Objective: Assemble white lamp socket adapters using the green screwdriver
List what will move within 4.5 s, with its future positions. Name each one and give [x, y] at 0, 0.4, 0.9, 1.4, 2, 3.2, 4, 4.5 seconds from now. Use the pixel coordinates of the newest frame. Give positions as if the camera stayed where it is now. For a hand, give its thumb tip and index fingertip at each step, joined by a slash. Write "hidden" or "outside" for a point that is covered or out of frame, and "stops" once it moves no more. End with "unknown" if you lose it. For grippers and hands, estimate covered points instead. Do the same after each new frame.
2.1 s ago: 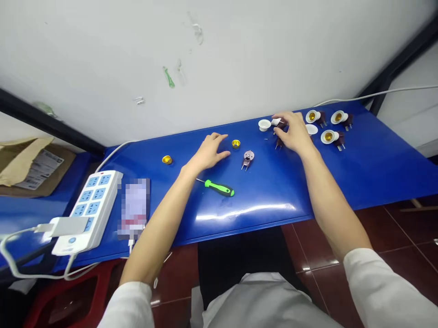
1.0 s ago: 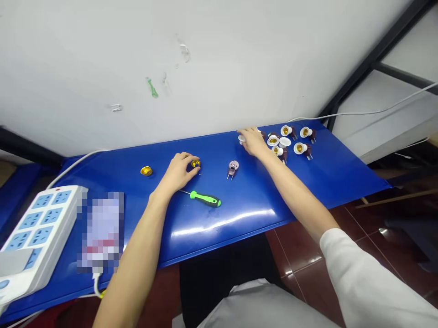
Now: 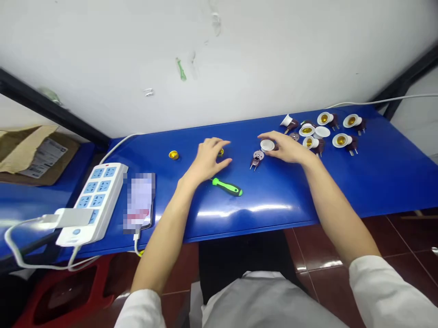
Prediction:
white plastic socket shell: [268, 146] [252, 150] [250, 152] [249, 152] [249, 152] [254, 154] [254, 154] [251, 159]
white plastic socket shell: [322, 132] [322, 132] [322, 132] [322, 132] [322, 132] hidden [260, 135] [260, 135]
brown plug base: [257, 158] [240, 162] [239, 160] [238, 158] [238, 158] [234, 159] [231, 162] [233, 163]
left hand: [230, 160]/[231, 144] [246, 171]/[254, 157] [241, 165]/[247, 156] [239, 162]/[243, 154] [240, 161]/[243, 152] [237, 164]/[236, 153] [228, 164]/[232, 152] [236, 170]/[235, 161]
right hand: [264, 152]/[255, 138] [250, 156]/[241, 145] [246, 158]/[237, 147] stops

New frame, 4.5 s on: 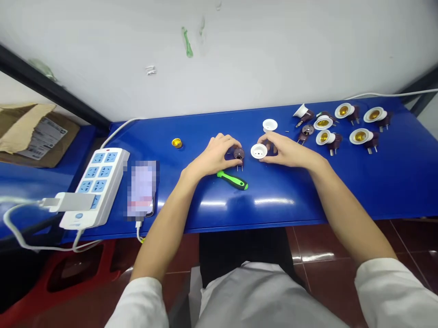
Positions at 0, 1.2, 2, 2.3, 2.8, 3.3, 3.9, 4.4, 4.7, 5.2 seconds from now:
white plastic socket shell: [259, 151] [243, 159] [244, 158] stops
brown plug base: [239, 155] [243, 168] [244, 168] [244, 168] [244, 169] [244, 169] [245, 169] [245, 170] stops
gold threaded metal insert: [227, 139] [227, 139] [227, 139] [227, 139] [226, 143] [244, 149] [250, 158] [245, 159] stops
left hand: [242, 162]/[241, 152] [237, 163]/[240, 156] [245, 167]/[246, 152] [241, 166]/[240, 142] [225, 148]/[227, 141] [247, 154]/[245, 146] [249, 173]/[240, 145] [246, 167]/[245, 150] stops
right hand: [259, 161]/[256, 146] [241, 165]/[234, 154] [243, 166]/[239, 151] [248, 168]/[240, 145] [265, 146]/[261, 132] [251, 152]/[248, 144] [250, 153]/[251, 154] [246, 154]/[248, 156] [245, 157]/[249, 152] [246, 171]/[239, 155]

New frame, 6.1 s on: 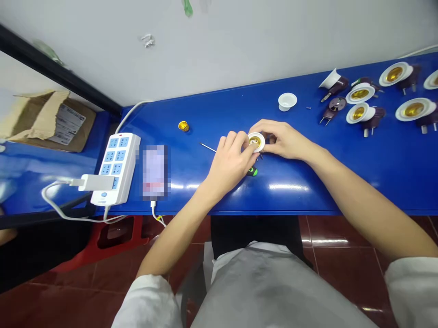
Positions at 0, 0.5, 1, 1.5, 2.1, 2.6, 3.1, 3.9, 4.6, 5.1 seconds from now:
left hand: [255, 152]/[254, 148] [255, 152]/[252, 148] [258, 150]/[256, 148] [257, 151]/[255, 146] [255, 152]/[255, 148] [255, 152]/[255, 147] [256, 152]/[256, 147] [256, 152]/[257, 144] [229, 134]/[229, 125] [238, 135]/[239, 138]
right hand: [252, 150]/[249, 141] [251, 150]/[248, 141] [252, 149]/[249, 141] [252, 149]/[249, 141] [251, 150]/[249, 141] [252, 149]/[249, 141] [251, 149]/[248, 141] [252, 151]/[247, 140] [433, 34]/outside [322, 156]/[321, 151]

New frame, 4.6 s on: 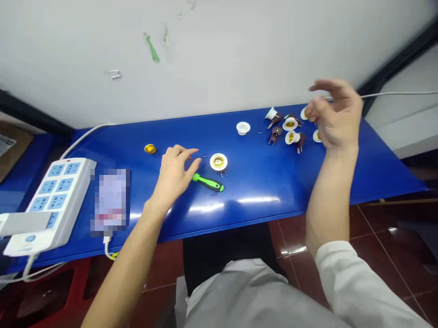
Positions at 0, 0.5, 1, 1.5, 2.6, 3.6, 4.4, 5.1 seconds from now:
green and black screwdriver: [204, 181] [204, 181] [206, 183] [264, 207] [257, 210] [251, 209] stops
small metal screw: [205, 157] hidden hidden hidden [204, 179] [207, 192] [207, 193] [207, 196]
left hand: [198, 159]/[198, 151] [208, 159]/[209, 161] [201, 159]/[205, 160] [201, 158]/[206, 159] [203, 179]/[201, 181] [207, 194]/[202, 186] [206, 197]/[202, 187] [202, 199]/[198, 185]
right hand: [309, 101]/[314, 88] [271, 173]/[272, 169] [206, 196]/[202, 182] [266, 220]/[257, 204] [261, 222]/[250, 206] [257, 218]/[246, 205] stops

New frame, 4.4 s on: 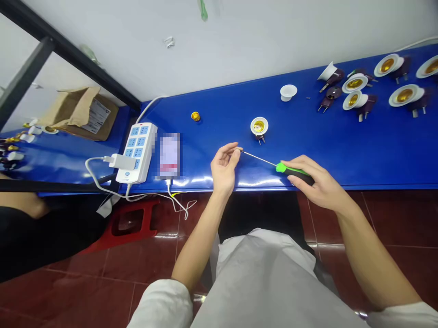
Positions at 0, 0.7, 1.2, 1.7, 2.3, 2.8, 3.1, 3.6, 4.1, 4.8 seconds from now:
green and black screwdriver: [283, 169] [284, 169] [283, 170] [283, 169] [338, 124] [311, 123] [298, 122] [280, 121] [280, 121] [273, 120]
small metal screw: [242, 150] [242, 152] [241, 154] [241, 152] [271, 122] hidden hidden hidden hidden hidden
left hand: [241, 150]/[237, 145] [239, 150]/[234, 142] [240, 152]/[235, 147] [240, 151]/[235, 142] [264, 146]/[254, 112] [262, 135]/[259, 114] stops
right hand: [289, 179]/[279, 165] [289, 180]/[278, 165] [289, 181]/[278, 166] [287, 179]/[277, 166] [356, 137]/[337, 122] unknown

